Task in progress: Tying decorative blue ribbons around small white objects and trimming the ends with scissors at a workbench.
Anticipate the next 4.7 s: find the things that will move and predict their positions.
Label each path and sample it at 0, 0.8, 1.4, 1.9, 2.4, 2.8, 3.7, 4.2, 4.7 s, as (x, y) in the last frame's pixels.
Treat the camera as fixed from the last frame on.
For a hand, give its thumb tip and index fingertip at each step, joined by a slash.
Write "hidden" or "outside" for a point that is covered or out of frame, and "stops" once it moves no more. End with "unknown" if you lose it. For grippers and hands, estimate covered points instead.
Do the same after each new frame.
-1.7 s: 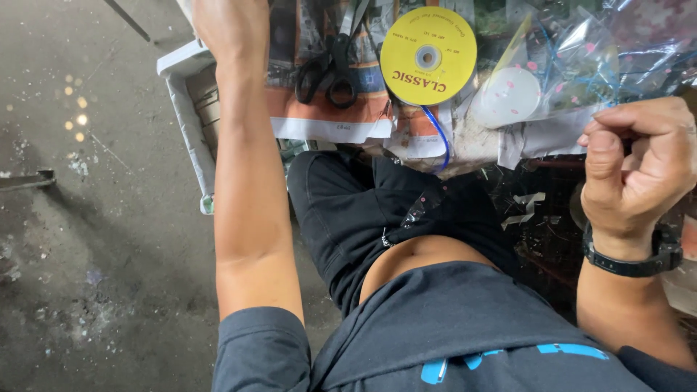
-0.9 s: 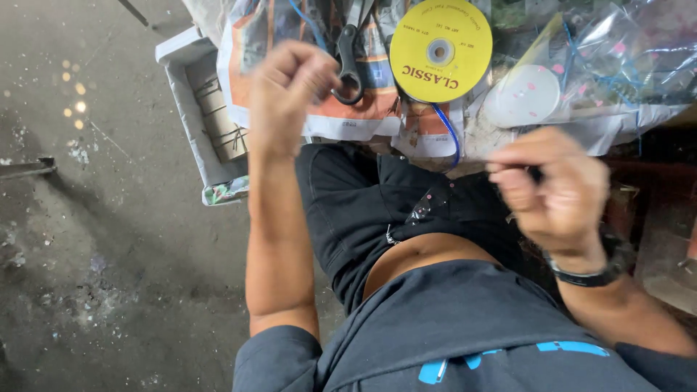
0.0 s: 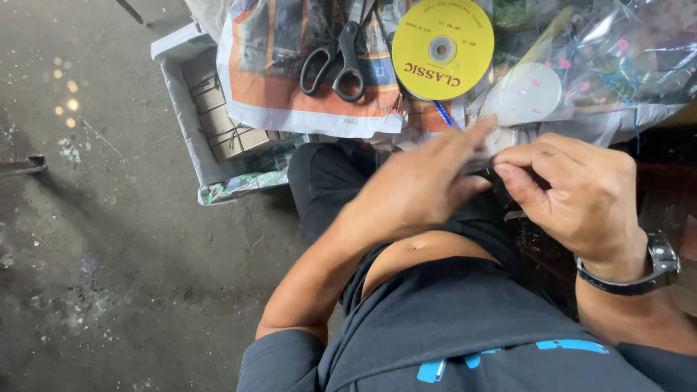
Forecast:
white cylinder wrapped in pink-dotted cellophane: (526, 91) (523, 97) (531, 94) (531, 101) (531, 105) (528, 108) (528, 105) (523, 102) (530, 106)
left hand: (479, 185)/(486, 124) (505, 139)/(491, 54) (533, 124)/(530, 66) (524, 107)/(518, 98) (525, 104)/(515, 101) (515, 109)/(522, 105) (530, 98)/(512, 93) (523, 99)/(506, 96) (505, 104)/(497, 107)
right hand: (505, 160)/(503, 163) (513, 137)/(559, 44) (533, 120)/(543, 61) (549, 93)/(549, 97) (550, 102)/(550, 94) (545, 105)/(544, 91) (536, 112)/(531, 99) (527, 113)/(531, 91) (567, 90)/(552, 92)

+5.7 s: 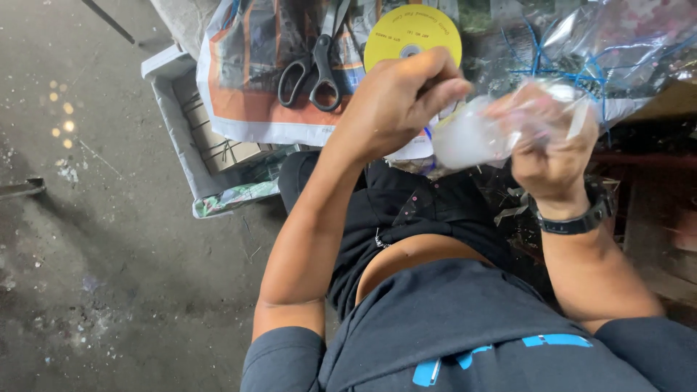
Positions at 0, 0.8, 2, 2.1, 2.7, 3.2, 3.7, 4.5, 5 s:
white cylinder wrapped in pink-dotted cellophane: (476, 133) (512, 107) (495, 94) (492, 92) (494, 88) (494, 94) (495, 101) (499, 98) (502, 95)
thin light-blue tie strip: hidden (522, 96) (498, 99) (495, 101) (484, 95) (500, 85) (516, 75) (511, 93) hidden
left hand: (464, 87)/(449, 90) (493, 95)/(486, 100) (468, 101)/(477, 132) (473, 113)/(475, 144) (482, 132)/(471, 139) (504, 87)/(514, 76) (500, 85)/(498, 78) (502, 67)/(502, 48) (500, 79)/(488, 79)
right hand: (514, 117)/(502, 121) (566, 88)/(552, 110) (510, 76)/(517, 106) (505, 73)/(518, 90) (517, 83)/(545, 102) (496, 95)/(500, 80) (501, 82)/(496, 77) (515, 78)/(511, 76) (516, 77)/(510, 78)

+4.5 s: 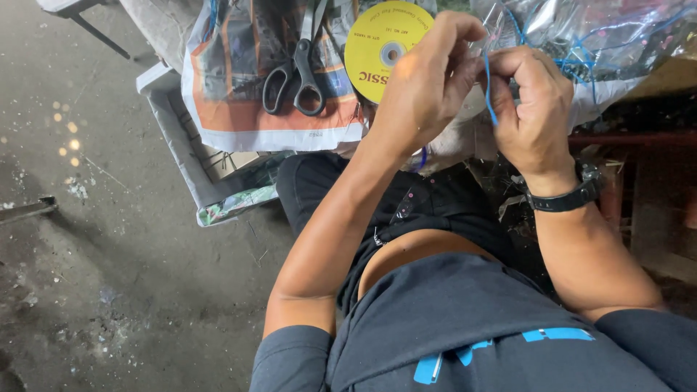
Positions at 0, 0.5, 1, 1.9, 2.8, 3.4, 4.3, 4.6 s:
white cylinder wrapped in pink-dotted cellophane: (474, 96) (474, 96) (460, 101) (472, 101) stops
thin light-blue tie strip: (488, 89) hidden hidden (470, 100) (463, 86) (473, 131) (495, 87) (497, 78)
left hand: (476, 64)/(473, 44) (474, 76)/(463, 77) (470, 65)/(465, 86) (449, 38)/(422, 51) (453, 76)/(445, 80) (474, 70)/(464, 74) (491, 71)/(477, 67) (477, 82)/(478, 88)
right hand: (490, 73)/(488, 71) (490, 74)/(487, 73) (461, 77)/(483, 71) (486, 153)/(488, 160) (491, 113)/(472, 113) (474, 138)/(470, 130) (503, 91)/(509, 83) (512, 76)/(518, 70)

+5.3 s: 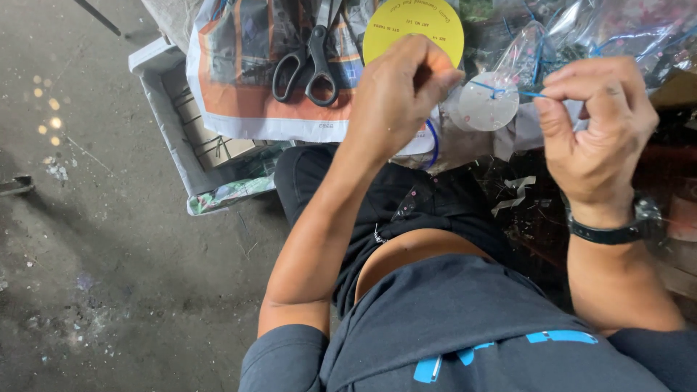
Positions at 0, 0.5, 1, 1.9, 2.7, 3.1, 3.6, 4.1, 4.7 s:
black-handled scissors: (316, 47) (315, 47) (314, 47) (432, 180) (454, 177) (285, 62) (295, 48) stops
thin light-blue tie strip: (499, 90) (476, 86) (438, 62) (514, 79) (621, 37) hidden hidden hidden hidden
shiny dark-blue ribbon: (435, 139) (435, 139) (435, 139) (435, 139) (435, 139) (435, 139) (435, 140) (399, 100) (449, 38)
yellow CLASSIC ribbon spool: (413, 44) (413, 44) (413, 44) (413, 44) (413, 44) (413, 44) (413, 44) (403, 29) (413, 38)
left hand: (456, 71)/(436, 82) (360, 55)/(349, 48) (287, 78)/(289, 61) (427, 231)/(445, 186) (434, 230)/(449, 181) (284, 100)/(275, 73) (422, 120)/(417, 124) (471, 164)/(484, 123) (456, 43)/(460, 36)
right hand: (540, 96)/(552, 93) (541, 111)/(560, 117) (467, 90)/(472, 85) (506, 77)/(515, 67) (608, 72)/(627, 70) (481, 123)/(513, 63) (428, 155)/(447, 143) (462, 180)/(459, 166) (479, 118)/(492, 76)

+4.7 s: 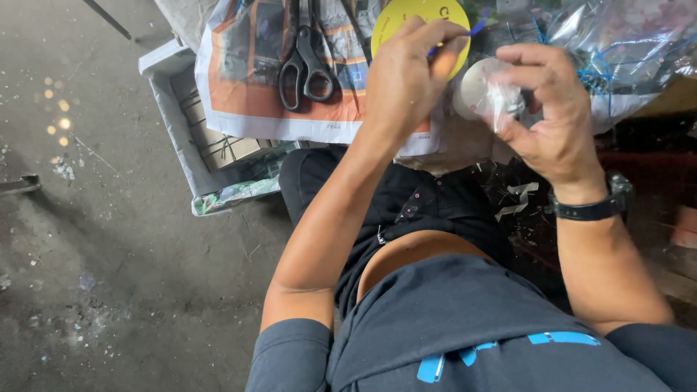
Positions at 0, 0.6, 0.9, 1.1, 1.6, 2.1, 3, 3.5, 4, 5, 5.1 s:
white cylinder wrapped in pink-dotted cellophane: (488, 90) (489, 86) (491, 88) (501, 87) (502, 89) (503, 92) (498, 103) (508, 94) (497, 94) (488, 88) (489, 87)
shiny dark-blue ribbon: (455, 39) (465, 63) (465, 83) (491, 87) (393, 84) (499, 90) (507, 81) (506, 84) (505, 88) (497, 96) (499, 94)
yellow CLASSIC ribbon spool: (420, 39) (420, 40) (421, 40) (420, 41) (419, 41) (419, 41) (424, 43) (434, 45) stops
left hand: (463, 43)/(466, 37) (486, 62)/(490, 53) (468, 90)/(456, 81) (491, 123)/(500, 96) (499, 106)/(498, 98) (494, 102)/(486, 100) (510, 69)/(499, 66) (504, 81)/(500, 86) (494, 83)/(485, 86) (491, 113)/(468, 121) (491, 119)/(473, 125)
right hand: (485, 117)/(497, 76) (518, 72)/(525, 65) (531, 82)/(536, 84) (521, 100)/(529, 100) (527, 101)/(553, 63) (527, 66)/(550, 45) (516, 85)/(518, 86) (523, 76)/(528, 77) (515, 84)/(523, 84) (508, 68)/(508, 72) (509, 61)/(511, 69)

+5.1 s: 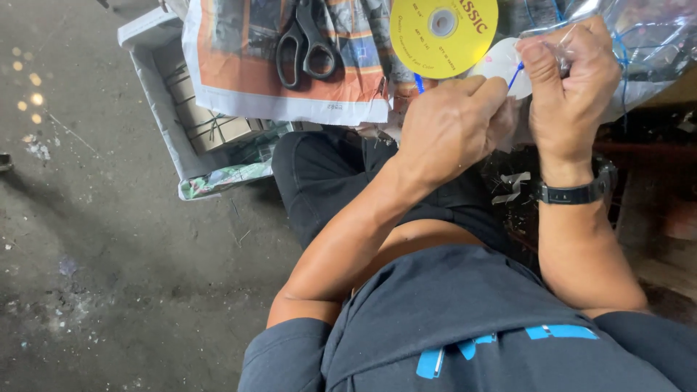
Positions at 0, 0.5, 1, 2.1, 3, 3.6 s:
black-handled scissors: (304, 22) (304, 22) (324, 44) (498, 140) (481, 54) (490, 52)
white cylinder wrapped in pink-dotted cellophane: (504, 68) (506, 72) (519, 63) (519, 63) (517, 75) (517, 75)
shiny dark-blue ribbon: (514, 76) (503, 104) stops
left hand: (505, 103)/(485, 109) (396, 66)/(388, 44) (330, 96)/(312, 36) (491, 183)/(501, 146) (443, 66)/(466, 25) (453, 62)/(480, 22)
right hand: (528, 39)/(528, 50) (525, 97)/(573, 24) (550, 107)/(583, 65) (548, 93)/(548, 98) (543, 39)/(549, 34) (546, 41)/(549, 34)

